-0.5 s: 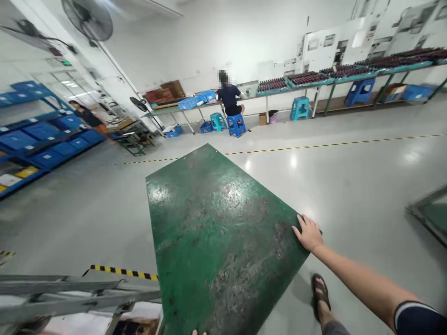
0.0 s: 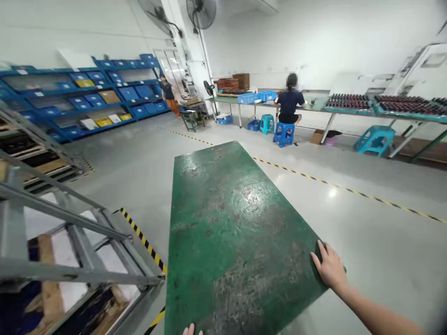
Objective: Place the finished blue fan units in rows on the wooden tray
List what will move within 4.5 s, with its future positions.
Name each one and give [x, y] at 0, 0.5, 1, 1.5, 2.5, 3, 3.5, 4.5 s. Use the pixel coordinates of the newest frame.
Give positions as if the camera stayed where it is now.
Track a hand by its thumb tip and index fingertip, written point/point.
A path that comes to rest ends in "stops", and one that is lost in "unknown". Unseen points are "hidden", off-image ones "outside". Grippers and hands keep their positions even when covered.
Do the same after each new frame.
green-topped wheeled cart: [227, 219] [228, 200] [218, 170] [200, 148] [176, 135] [168, 127] [171, 127] [175, 128]
right hand: [312, 252]/[317, 242] [298, 206]/[301, 199] [280, 172]/[283, 168] [254, 155]/[257, 152] [215, 138]/[220, 136] [208, 130]/[214, 131] [210, 130]/[216, 131] [213, 131]/[218, 132]

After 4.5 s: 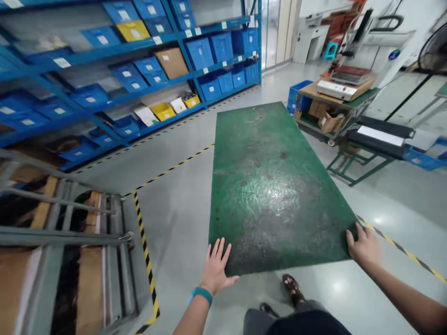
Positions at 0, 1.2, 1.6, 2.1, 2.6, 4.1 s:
green-topped wheeled cart: [265, 177] [331, 149] [319, 148] [316, 149] [319, 174] [302, 202]
left hand: [235, 276]/[230, 244] [299, 237]/[293, 204] [294, 230]/[285, 203] [296, 241]/[287, 213] [294, 269]/[287, 238] [275, 309]/[264, 275]
right hand: [350, 229]/[359, 225] [410, 204]/[411, 203] [392, 188]/[396, 187] [401, 199]/[406, 196] [404, 226]/[409, 220] [395, 263]/[402, 252]

